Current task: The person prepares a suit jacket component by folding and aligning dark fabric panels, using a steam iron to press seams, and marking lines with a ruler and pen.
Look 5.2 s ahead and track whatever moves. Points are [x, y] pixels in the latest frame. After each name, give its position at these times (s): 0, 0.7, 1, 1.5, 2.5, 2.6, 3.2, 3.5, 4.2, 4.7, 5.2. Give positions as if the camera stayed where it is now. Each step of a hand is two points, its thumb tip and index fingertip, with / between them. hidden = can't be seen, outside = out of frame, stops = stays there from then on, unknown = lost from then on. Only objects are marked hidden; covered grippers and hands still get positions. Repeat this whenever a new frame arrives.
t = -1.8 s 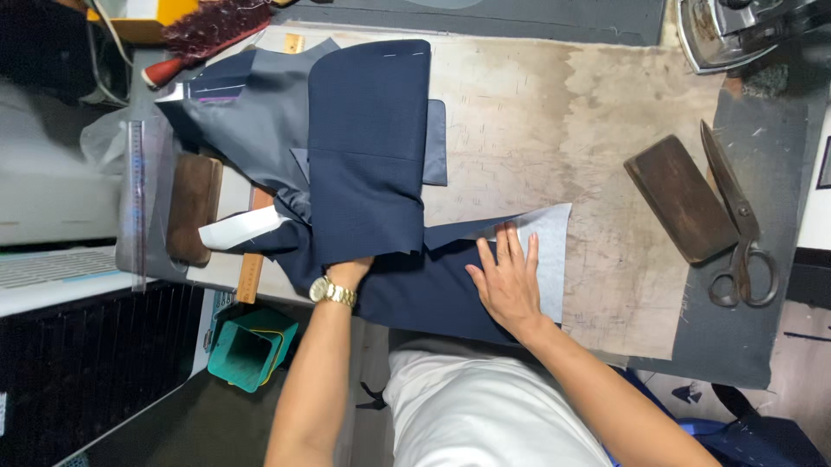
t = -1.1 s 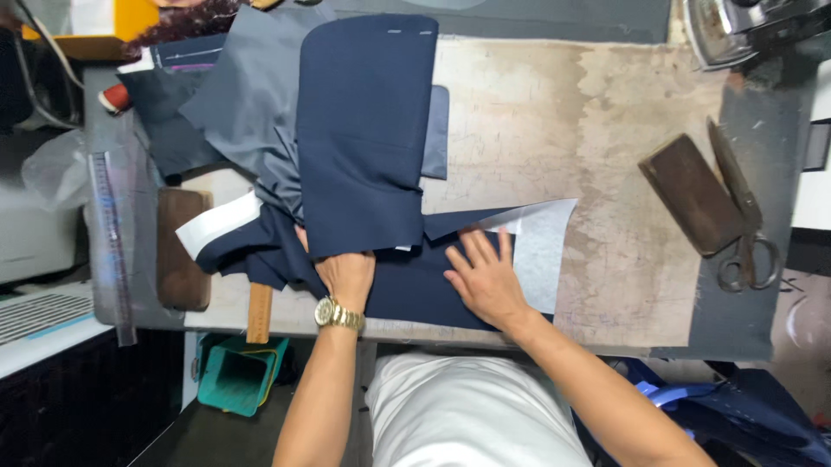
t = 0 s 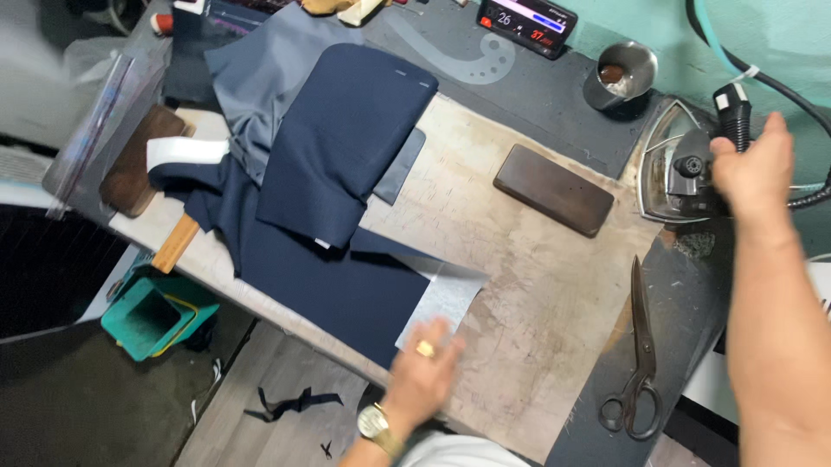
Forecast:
navy suit jacket piece with grey lining: [305, 201] [305, 201] [304, 204] [316, 206] [321, 184] [320, 187] [322, 173] [325, 164] [309, 176] stops
steam iron: [701, 162] [574, 297] stops
left hand: [448, 358]/[461, 342] [384, 282]/[382, 264] [286, 231]/[294, 247] [398, 257]/[397, 240] [348, 206]/[342, 218] [346, 224]/[333, 230] [370, 180]/[391, 182] [340, 213]/[338, 206] [346, 234]/[347, 226] [342, 227]/[352, 210] [343, 227]/[352, 210]
right hand: [717, 140]/[775, 114] [559, 297]/[562, 272] [482, 300]/[490, 272] [439, 305]/[434, 298] [354, 252]/[352, 235] [354, 251]/[351, 237] [352, 250]/[350, 236] [352, 251]/[351, 235] [346, 231]/[347, 219] [372, 219]/[362, 204] [378, 219]/[368, 206]

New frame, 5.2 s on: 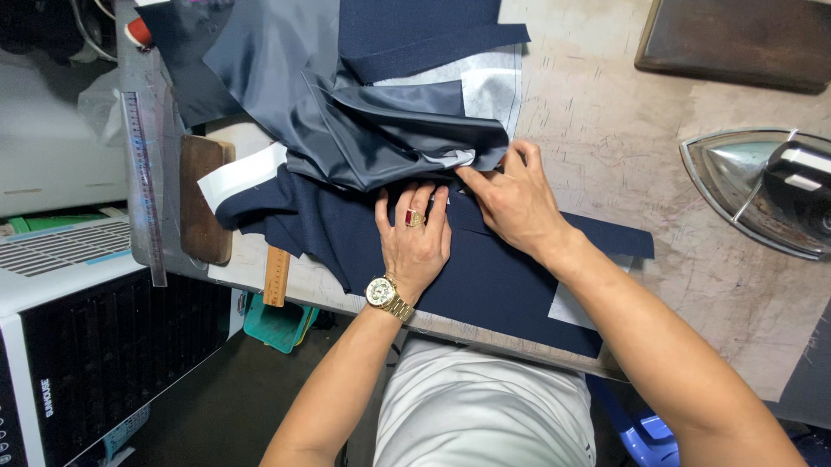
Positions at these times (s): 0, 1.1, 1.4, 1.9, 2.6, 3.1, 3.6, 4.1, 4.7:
navy suit jacket piece with grey lining: [383, 169] [391, 178] [388, 176] [384, 177] [399, 175] [397, 178] [387, 167] [393, 174] [400, 175]
left hand: [440, 211]/[444, 188] [438, 222]/[451, 205] [439, 223]/[450, 206] [437, 226]/[457, 199] [445, 215]/[461, 196] [445, 214]/[458, 201] [435, 201]/[452, 201] [441, 215]/[451, 204] [446, 219]/[459, 198]
right hand: [477, 184]/[461, 173] [437, 272]/[436, 256] [446, 288]/[444, 273] [444, 314]/[445, 301] [464, 245]/[469, 232] [456, 248]/[461, 234] [453, 248]/[458, 235] [447, 250]/[454, 236] [452, 247]/[461, 234]

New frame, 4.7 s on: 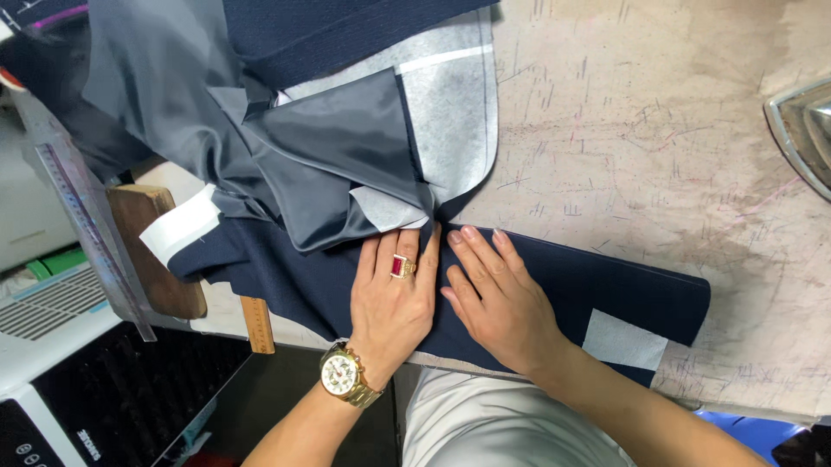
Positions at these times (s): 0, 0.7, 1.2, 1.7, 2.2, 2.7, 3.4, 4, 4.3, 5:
navy suit jacket piece with grey lining: [357, 208] [351, 214] [352, 210] [349, 215] [342, 226] [355, 248] [357, 240] stops
left hand: [423, 259]/[438, 226] [444, 261]/[434, 231] [452, 265]/[447, 235] [461, 265]/[444, 225] [471, 312]/[456, 280] [641, 289]/[645, 257] [655, 296]/[660, 259] stops
right hand: [441, 284]/[449, 266] [458, 288]/[459, 269] [468, 285]/[465, 265] [589, 310]/[591, 294] [665, 323]/[637, 317] [690, 350]/[684, 329] [689, 345]/[684, 317] [691, 347]/[692, 314] [689, 338]/[689, 303] [682, 335]/[680, 301]

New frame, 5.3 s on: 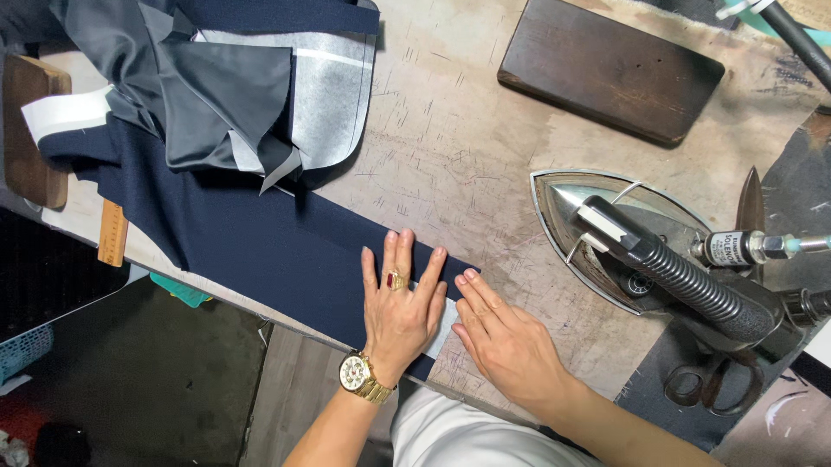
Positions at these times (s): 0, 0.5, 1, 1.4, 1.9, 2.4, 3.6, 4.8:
steam iron: [649, 257] [649, 257] [649, 257] [649, 257] [649, 257] [649, 257] [649, 257] [553, 271]
left hand: [443, 282]/[443, 248] [449, 287]/[445, 248] [448, 285]/[445, 248] [447, 289]/[444, 253] [447, 289]/[443, 251] [446, 289]/[443, 251] [455, 292]/[412, 245] [454, 291]/[402, 244]
right hand: [454, 323]/[457, 299] [447, 327]/[451, 293] [451, 321]/[459, 297] [452, 321]/[458, 298] [451, 321]/[458, 297] [452, 319]/[458, 296] [463, 339]/[467, 305] [509, 339]/[519, 280]

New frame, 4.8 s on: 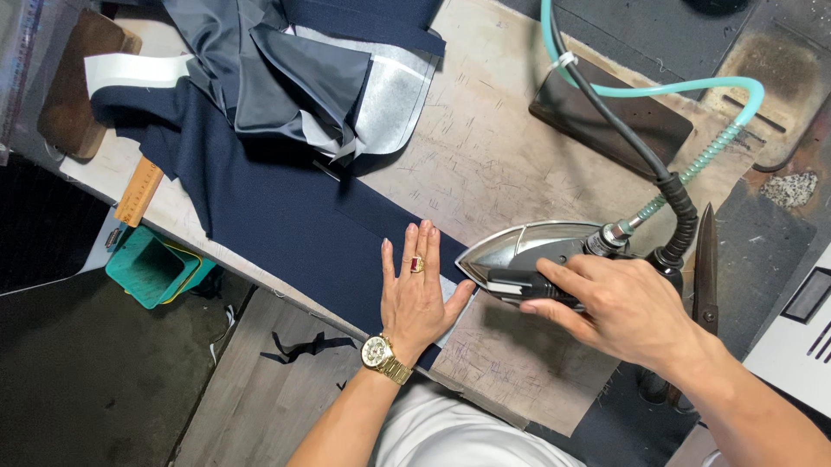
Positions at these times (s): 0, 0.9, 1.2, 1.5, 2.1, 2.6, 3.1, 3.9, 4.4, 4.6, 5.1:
steam iron: [558, 270] [536, 250] [532, 250] [531, 244] [546, 246] [543, 236] [541, 223] [494, 218] [478, 211] [472, 214] [463, 216]
dark wooden clapper block: [610, 114] [627, 125] [567, 130] [368, 230] [445, 304] [474, 311] stops
left hand: [471, 281]/[434, 230] [574, 158]/[619, 93] [547, 164]/[558, 101] [378, 263]/[350, 221] [434, 329]/[445, 300] [426, 248]/[426, 211] [424, 254]/[425, 216] [395, 236]/[386, 198] [358, 211]/[349, 179] [349, 205]/[342, 175] [326, 199]/[334, 166]
right hand: [530, 312]/[541, 263] [590, 300]/[552, 289] [596, 308]/[538, 286] [494, 288]/[507, 246] [516, 271]/[502, 227] [501, 275]/[509, 233] [507, 275]/[516, 238] [447, 266]/[461, 223] [443, 265]/[452, 215] [474, 288]/[482, 252] [433, 257]/[455, 213]

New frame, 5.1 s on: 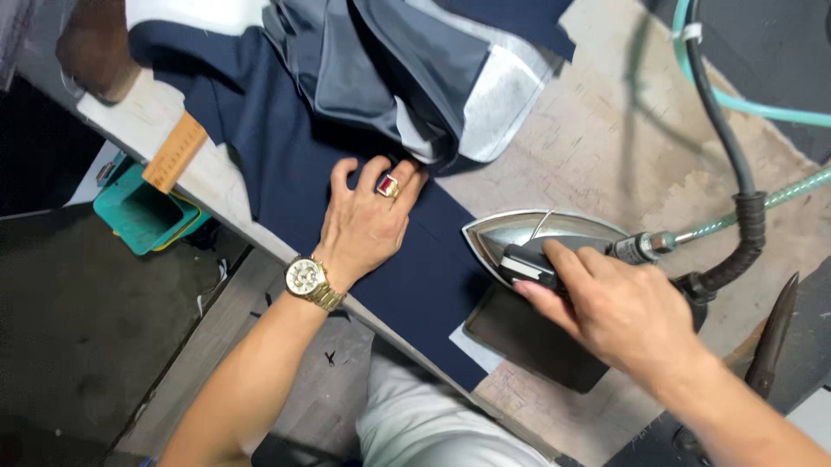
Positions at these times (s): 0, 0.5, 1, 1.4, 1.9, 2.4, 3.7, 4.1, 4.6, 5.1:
steam iron: [571, 259] [503, 225] [498, 225] [500, 229] [502, 224] [506, 226] [520, 230] [521, 227] [575, 257] [605, 268]
brown wooden clapper block: [96, 52] [96, 52] [96, 52] [96, 52] [92, 8] [339, 234] [369, 247] [373, 245] [407, 220] [415, 226]
left hand: [400, 201]/[419, 168] [376, 176]/[406, 153] [316, 187]/[343, 170] [101, 126]/[112, 102] [125, 81]/[55, 6] [331, 280]/[320, 244] [374, 279]/[362, 247] [378, 280]/[366, 242] [403, 256]/[401, 214] [502, 352]/[502, 332]
right hand: [522, 294]/[554, 249] [459, 244]/[513, 231] [455, 242]/[509, 232] [452, 247]/[507, 234] [448, 244]/[499, 235] [452, 245]/[505, 236] [470, 245]/[526, 236] [469, 245]/[523, 237] [525, 282]/[576, 273] [519, 283]/[590, 281]

